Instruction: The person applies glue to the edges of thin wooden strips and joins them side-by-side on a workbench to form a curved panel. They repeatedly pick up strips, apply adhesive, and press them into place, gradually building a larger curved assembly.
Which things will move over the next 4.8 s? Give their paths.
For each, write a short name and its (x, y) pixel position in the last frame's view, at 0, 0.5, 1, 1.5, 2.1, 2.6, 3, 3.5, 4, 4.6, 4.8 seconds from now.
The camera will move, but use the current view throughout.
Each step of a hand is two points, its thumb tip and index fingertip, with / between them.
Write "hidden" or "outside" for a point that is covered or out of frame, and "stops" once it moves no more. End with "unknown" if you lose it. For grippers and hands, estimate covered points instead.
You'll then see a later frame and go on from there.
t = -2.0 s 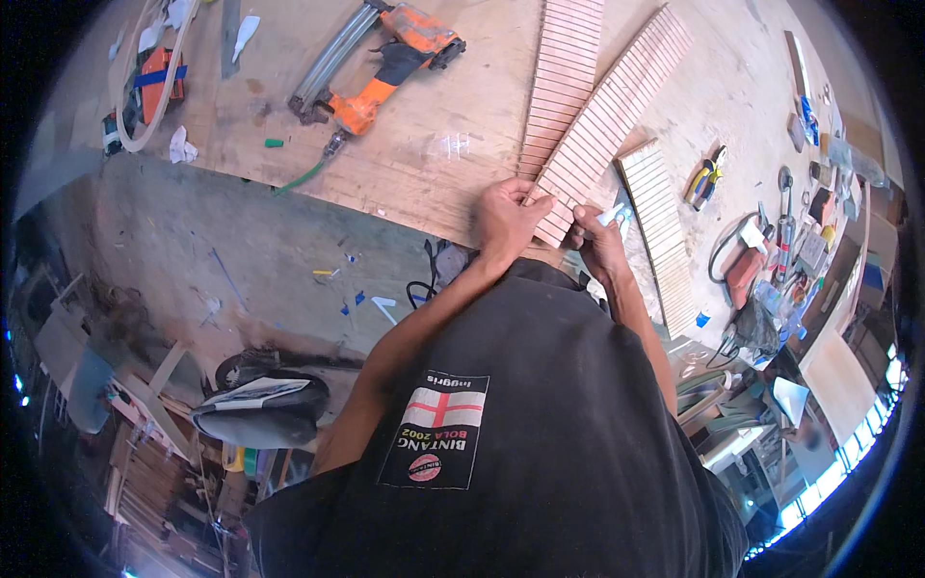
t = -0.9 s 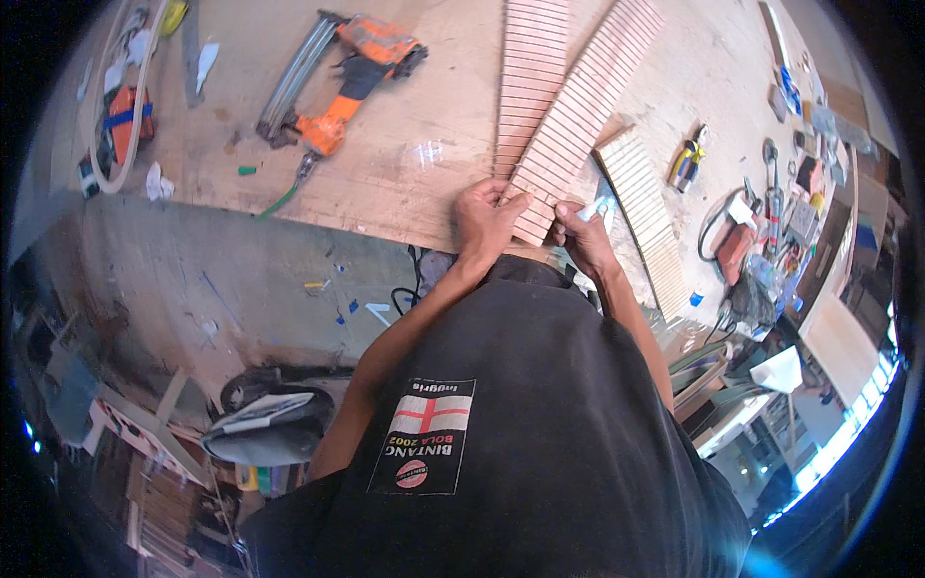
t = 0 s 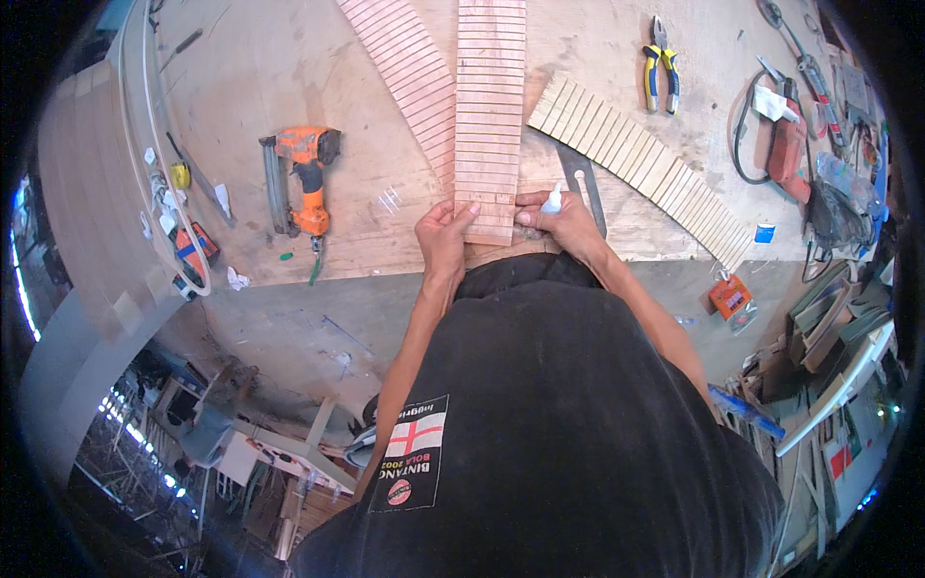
long curved grooved wooden strip: (490, 90) (474, 87) (472, 86) (468, 86) (475, 88) (487, 80) (493, 83) (487, 88) (474, 61) stops
small white glue bottle: (552, 204) (535, 204) (526, 198) (523, 195) (524, 192) (539, 188) (552, 187) (551, 156) (457, 165) (449, 183) (452, 181)
left hand: (475, 206)/(470, 198) (459, 205)/(457, 198) (451, 201)/(452, 196) (448, 200)/(451, 194) (453, 199)/(452, 195) (473, 202)/(468, 191) (481, 192)/(482, 185) (502, 188)/(504, 191) stops
right hand: (518, 213)/(513, 205) (504, 218)/(505, 212) (501, 212)/(502, 209) (500, 210)/(502, 209) (497, 207)/(506, 207) (507, 200)/(514, 204) (519, 194)/(524, 197) (545, 173)/(543, 153) (467, 159)/(452, 169) (450, 173)/(444, 184) (451, 168)/(447, 182)

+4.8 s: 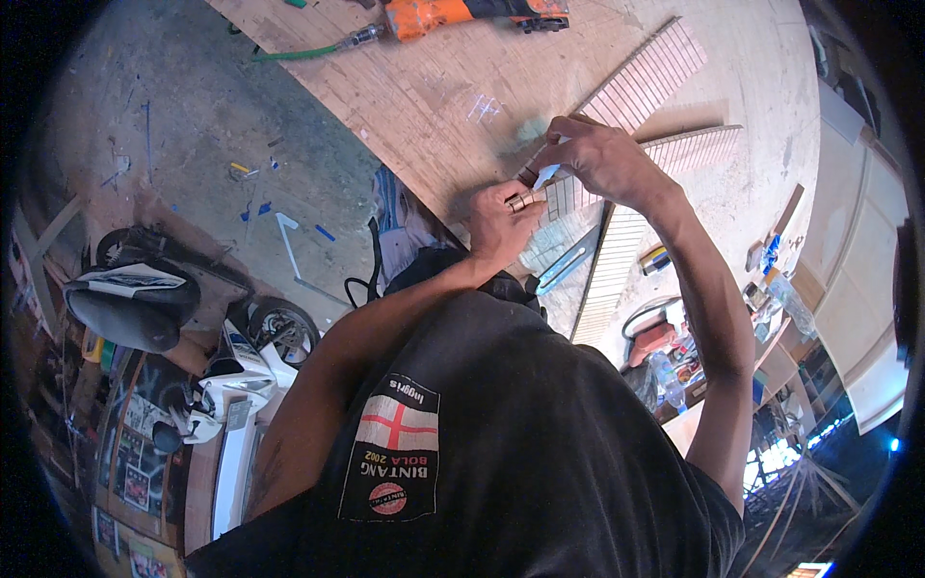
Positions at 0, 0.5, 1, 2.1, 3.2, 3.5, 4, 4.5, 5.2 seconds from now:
small white glue bottle: (548, 171) (558, 182) (570, 185) (577, 183) (598, 259) (604, 262) (604, 261) (606, 258) (598, 268)
left hand: (543, 207)/(535, 206) (544, 210)/(537, 206) (545, 210)/(539, 206) (542, 205)/(536, 205) (547, 161)/(542, 152) (547, 160)/(549, 157) (538, 155)/(540, 152) (539, 159)/(541, 157) (535, 164)/(534, 158)
right hand: (564, 166)/(542, 164) (574, 183)/(549, 175) (597, 183)/(565, 173) (606, 186)/(582, 170) (593, 265)/(601, 249) (597, 266)/(608, 250) (598, 263)/(611, 250) (599, 262)/(610, 248) (596, 271)/(602, 255)

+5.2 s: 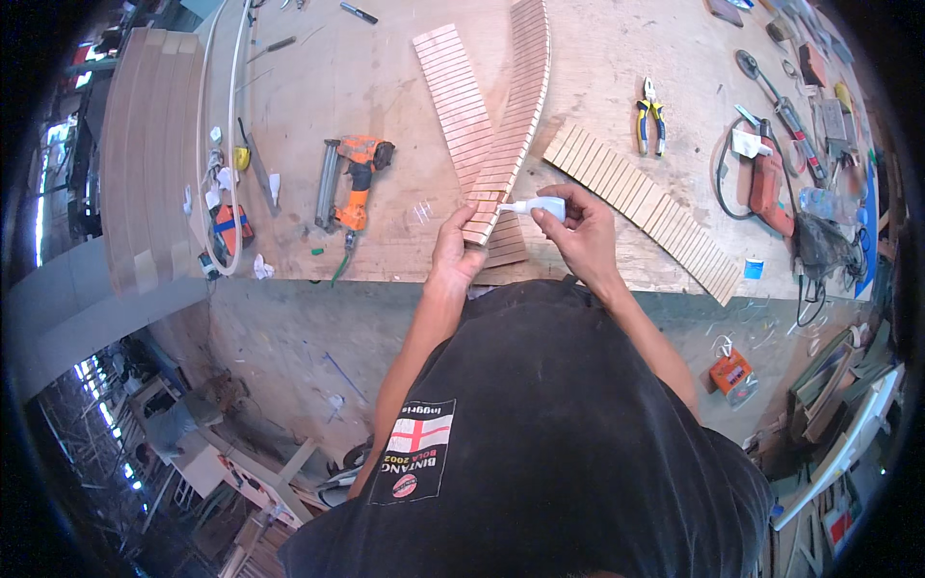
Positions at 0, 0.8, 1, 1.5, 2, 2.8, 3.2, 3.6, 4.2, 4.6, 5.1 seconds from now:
small white glue bottle: (542, 208) (540, 216) (540, 217) (543, 213) (535, 228) (539, 222) (531, 232) (532, 233) (543, 222) (549, 210) (560, 190)
right hand: (535, 213)/(539, 198) (533, 223)/(539, 206) (534, 224)/(538, 207) (536, 220)/(541, 202) (529, 234)/(533, 216) (532, 229)/(536, 213) (526, 239)/(528, 222) (527, 242)/(528, 225) (536, 229)/(539, 212) (540, 216)/(544, 199) (552, 193)/(558, 180)

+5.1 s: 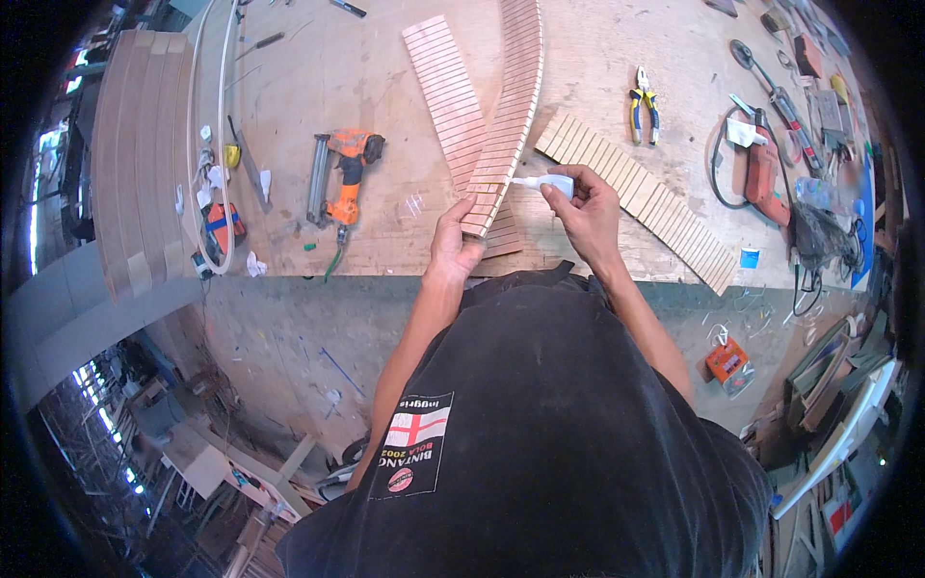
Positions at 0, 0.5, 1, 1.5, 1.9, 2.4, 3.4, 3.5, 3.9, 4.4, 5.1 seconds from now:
long curved grooved wooden strip: (515, 104) (515, 104) (514, 105) (511, 108) (510, 105) (512, 103) (488, 98) (486, 96) (475, 85) (480, 92) (482, 95)
small white glue bottle: (552, 184) (548, 181) (557, 177) (568, 163) (590, 132) (554, 51) (552, 83) (557, 79) (583, 88) (556, 149) (471, 169)
left hand: (473, 194)/(481, 188) (472, 194)/(480, 188) (471, 194)/(480, 190) (465, 196)/(473, 190) (461, 196)/(469, 190) (463, 198)/(471, 192) (431, 177)/(427, 171) (432, 173)/(427, 166) (431, 173)/(421, 163) (447, 177)/(435, 163) (447, 179)/(438, 164)
right hand: (545, 187)/(551, 174) (541, 184)/(545, 173) (550, 180)/(555, 168) (564, 171)/(571, 156) (564, 131)/(572, 128) (527, 55)/(540, 65) (538, 58)/(537, 61) (542, 55)/(539, 62) (561, 66)/(558, 71) (517, 158)/(521, 148) (471, 181)/(470, 163)

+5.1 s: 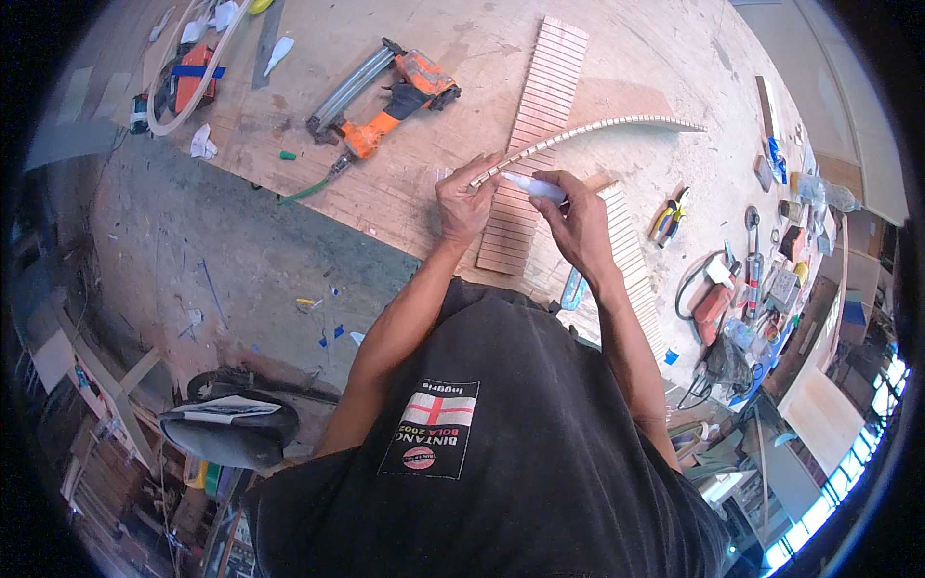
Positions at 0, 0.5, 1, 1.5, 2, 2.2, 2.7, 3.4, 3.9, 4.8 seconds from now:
small white glue bottle: (541, 188) (528, 183) (530, 183) (541, 181) (522, 192) (518, 191) (520, 190) (515, 200) (513, 199) (506, 188)
right hand: (536, 200)/(541, 181) (527, 194)/(531, 171) (527, 193)/(531, 172) (537, 190)/(541, 171) (520, 202)/(523, 184) (520, 203)/(520, 182) (519, 198)/(522, 181) (513, 207)/(517, 189) (511, 205)/(514, 188) (495, 202)/(488, 175)

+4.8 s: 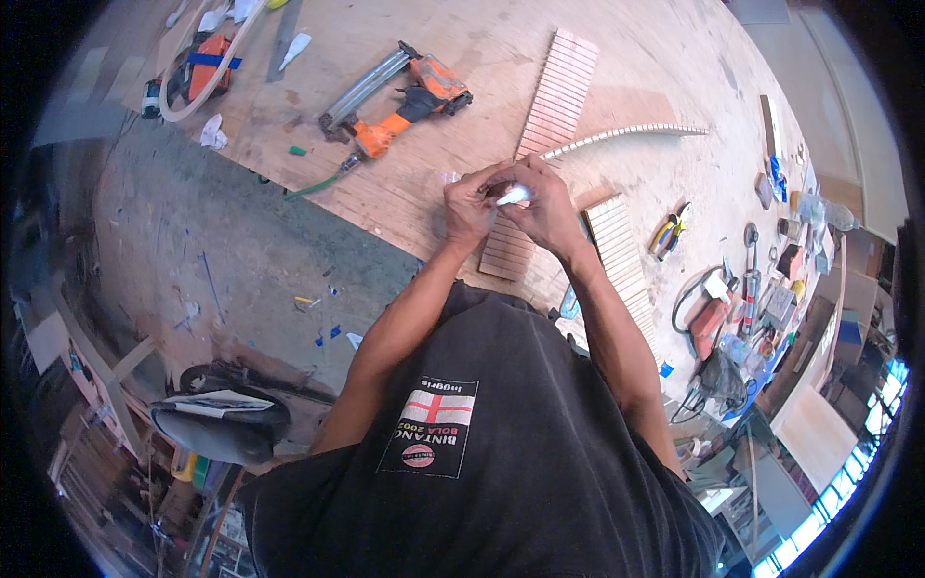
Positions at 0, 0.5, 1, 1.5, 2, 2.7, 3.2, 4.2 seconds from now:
small white glue bottle: (513, 195) (505, 197) (514, 204) (616, 199) (592, 202) (563, 201) (519, 204) (563, 214)
right hand: (501, 208)/(497, 181) (507, 191)/(489, 173) (509, 196)/(497, 173) (595, 175)/(592, 171) (570, 182)/(566, 178) (535, 190)/(534, 187) (506, 193)/(509, 178) (553, 220)/(558, 202)

